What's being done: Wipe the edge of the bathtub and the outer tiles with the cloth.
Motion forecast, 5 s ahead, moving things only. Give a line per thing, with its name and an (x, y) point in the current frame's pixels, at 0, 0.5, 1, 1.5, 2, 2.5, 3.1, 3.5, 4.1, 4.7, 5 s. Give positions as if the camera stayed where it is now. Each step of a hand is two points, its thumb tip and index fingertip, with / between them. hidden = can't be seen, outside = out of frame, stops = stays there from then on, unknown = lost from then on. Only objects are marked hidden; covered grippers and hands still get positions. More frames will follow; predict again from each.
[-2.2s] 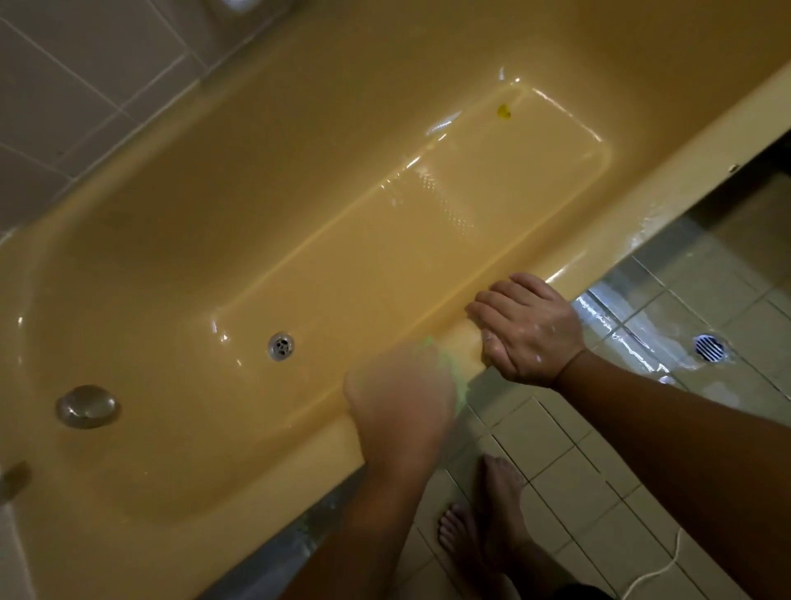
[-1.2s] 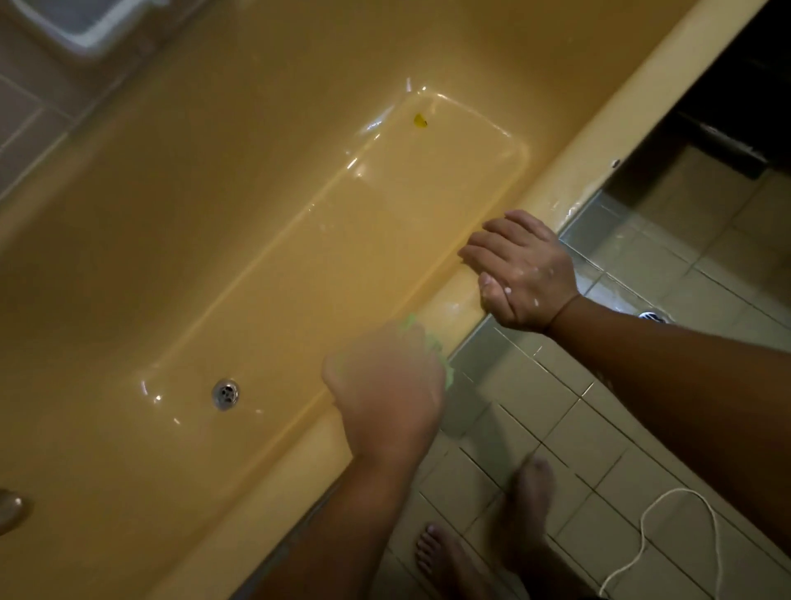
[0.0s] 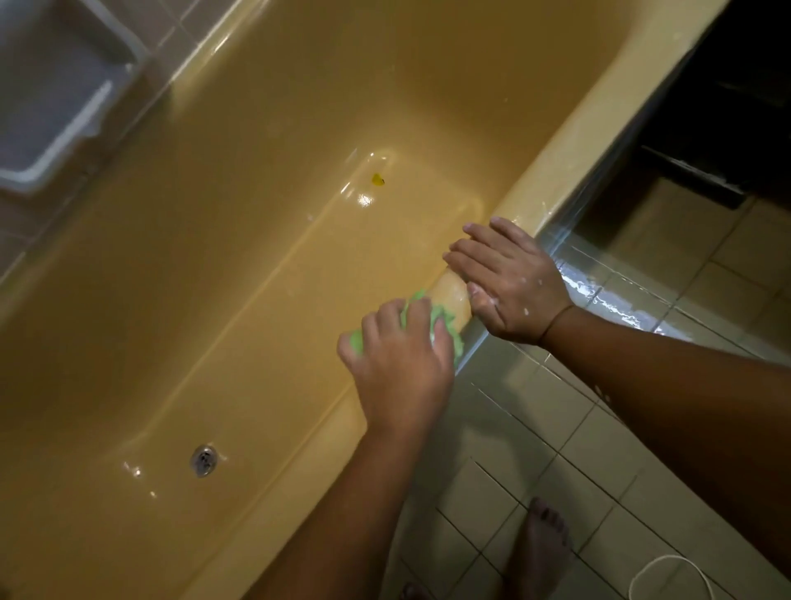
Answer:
green cloth: (414, 329) (434, 313) (457, 283) (482, 253) (517, 206) (555, 154) (644, 36) (665, 11) outside outside hidden
left hand: (432, 324)/(419, 313) (453, 307)/(440, 295) (476, 281)/(459, 272) (501, 255)/(486, 243) (539, 208)/(521, 199) (573, 146)/(556, 145) (670, 18)/(644, 25) outside outside outside unknown
right hand: (472, 275)/(456, 248) (509, 241)/(491, 209) (533, 214)/(513, 182) (557, 184)/(536, 156) (598, 136)/(579, 107) (630, 87)/(607, 68) (698, 13)/outside outside outside outside unknown

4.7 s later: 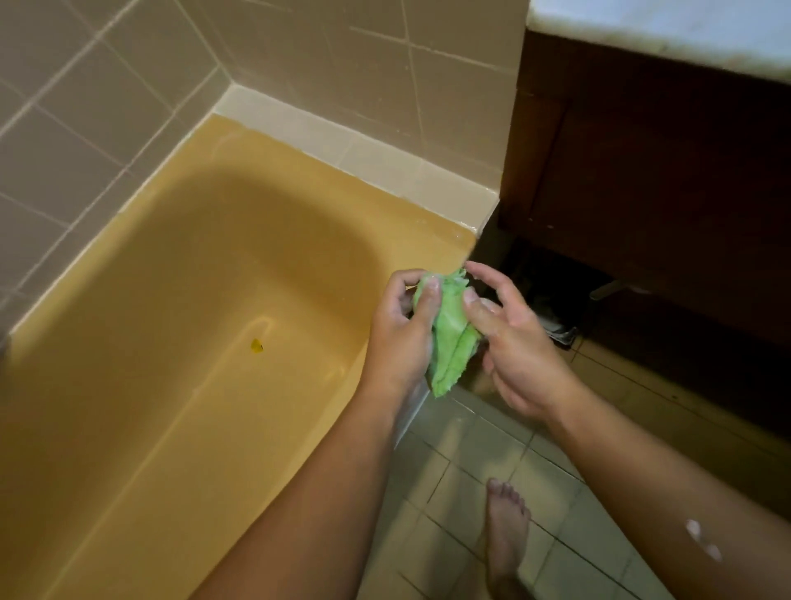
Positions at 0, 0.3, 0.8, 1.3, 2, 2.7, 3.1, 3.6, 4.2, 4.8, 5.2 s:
green cloth: (449, 330) (295, 556) hidden hidden hidden hidden hidden hidden hidden hidden hidden
left hand: (433, 284)/(437, 284) (223, 447)/(230, 464) unknown
right hand: (463, 298)/(463, 266) (333, 523)/(344, 359) unknown

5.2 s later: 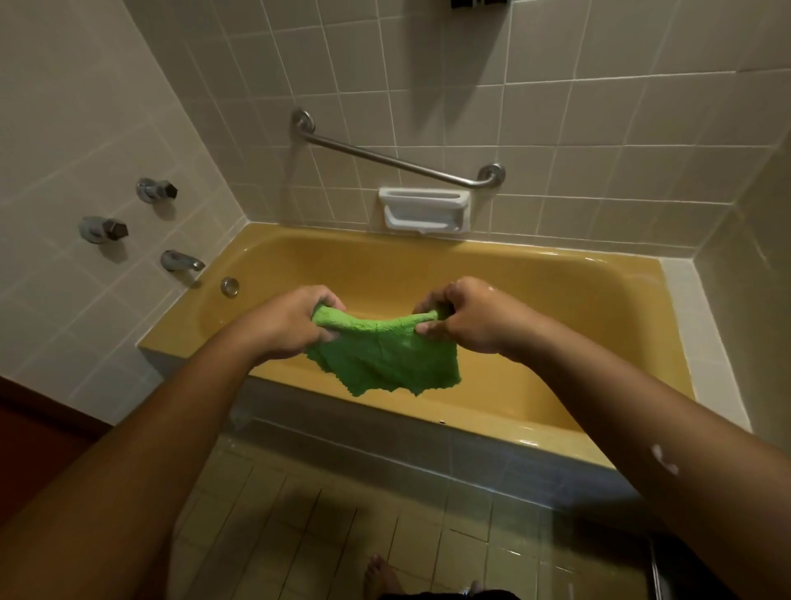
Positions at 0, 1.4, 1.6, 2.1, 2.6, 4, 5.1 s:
green cloth: (386, 351) (371, 368) (366, 352) (356, 387) (235, 411) (149, 370) (168, 368)
left hand: (336, 338)/(345, 318) (356, 346)/(368, 347) (328, 342)/(360, 333) (322, 352)/(302, 317) (241, 417)/(217, 368) (145, 369)/(129, 372) (160, 372)/(156, 367)
right hand: (416, 326)/(413, 311) (374, 340)/(359, 344) (356, 373)/(354, 336) (368, 290)/(367, 285) (237, 404)/(217, 373) (166, 355)/(162, 344) (167, 353)/(166, 339)

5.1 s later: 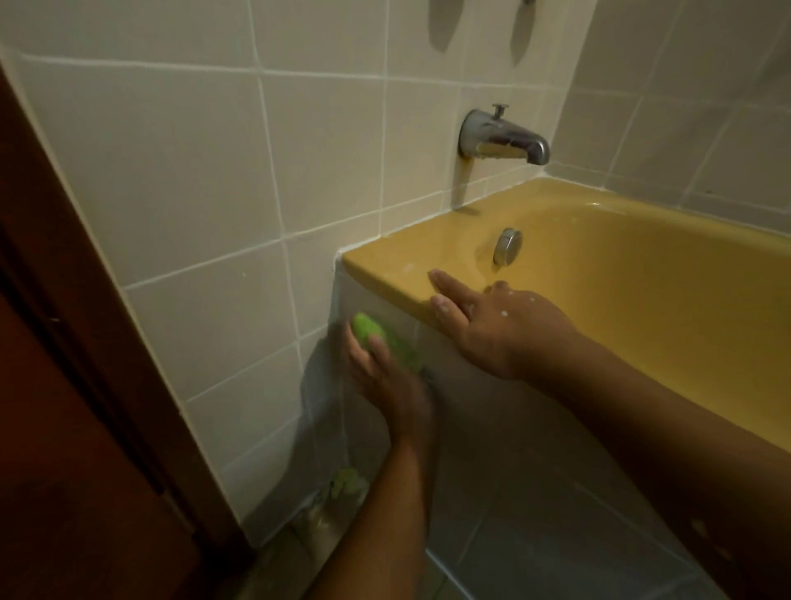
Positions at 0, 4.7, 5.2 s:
green cloth: (382, 340) (453, 382) (447, 477)
left hand: (371, 341)/(347, 325) (437, 381)/(404, 353) (438, 470)/(413, 452)
right hand: (435, 298)/(431, 265) (484, 342)/(470, 295) (482, 346)/(470, 291)

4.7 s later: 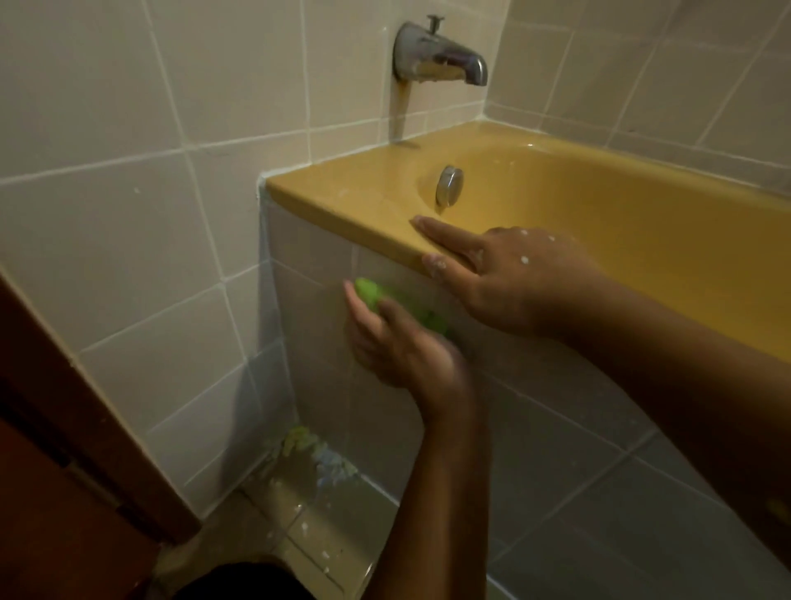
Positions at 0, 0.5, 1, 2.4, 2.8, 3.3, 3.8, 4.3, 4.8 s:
green cloth: (395, 308) (397, 412) (408, 485) (465, 543) (452, 474) (510, 358) (484, 327) (485, 416) (421, 502)
left hand: (378, 306)/(343, 283) (387, 407)/(360, 393) (385, 467)/(370, 463) (451, 486)/(438, 456) (426, 455)/(439, 430) (462, 334)/(494, 311) (464, 251)/(468, 236) (498, 243)/(511, 241) (504, 246)/(514, 247)
right hand: (424, 253)/(407, 209) (421, 258)/(408, 204) (422, 257)/(408, 204) (491, 503)/(522, 445) (476, 495)/(528, 432) (440, 445)/(516, 394) (432, 326)/(490, 297) (443, 409)/(492, 394) (449, 496)/(414, 479)

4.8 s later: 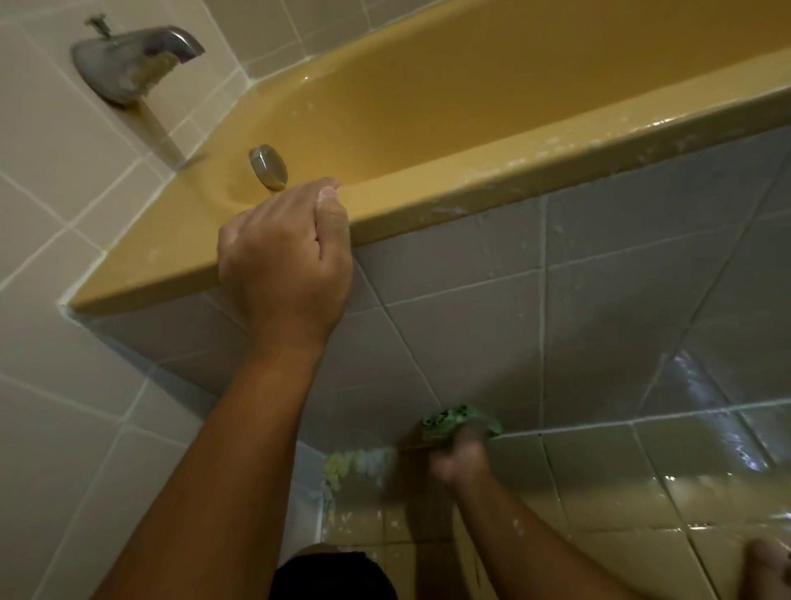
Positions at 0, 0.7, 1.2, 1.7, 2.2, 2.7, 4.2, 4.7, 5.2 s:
green cloth: (460, 427) (506, 259) (551, 343) (523, 400) (553, 179) (579, 383) (663, 383) (664, 318) outside
left hand: (312, 189)/(331, 180) (332, 180)/(349, 170) (373, 162)/(389, 153) (363, 168)/(371, 170) (403, 159)/(406, 152) (491, 135)/(492, 118) (612, 98)/(580, 112) (619, 95)/(579, 121) (729, 60)/(668, 96)
right hand: (474, 404)/(443, 415) (437, 255)/(532, 225) (533, 334)/(593, 336) (509, 385)/(537, 381) (477, 193)/(572, 129) (585, 381)/(596, 394) (680, 381)/(689, 393) (676, 302)/(718, 325) (758, 192)/outside

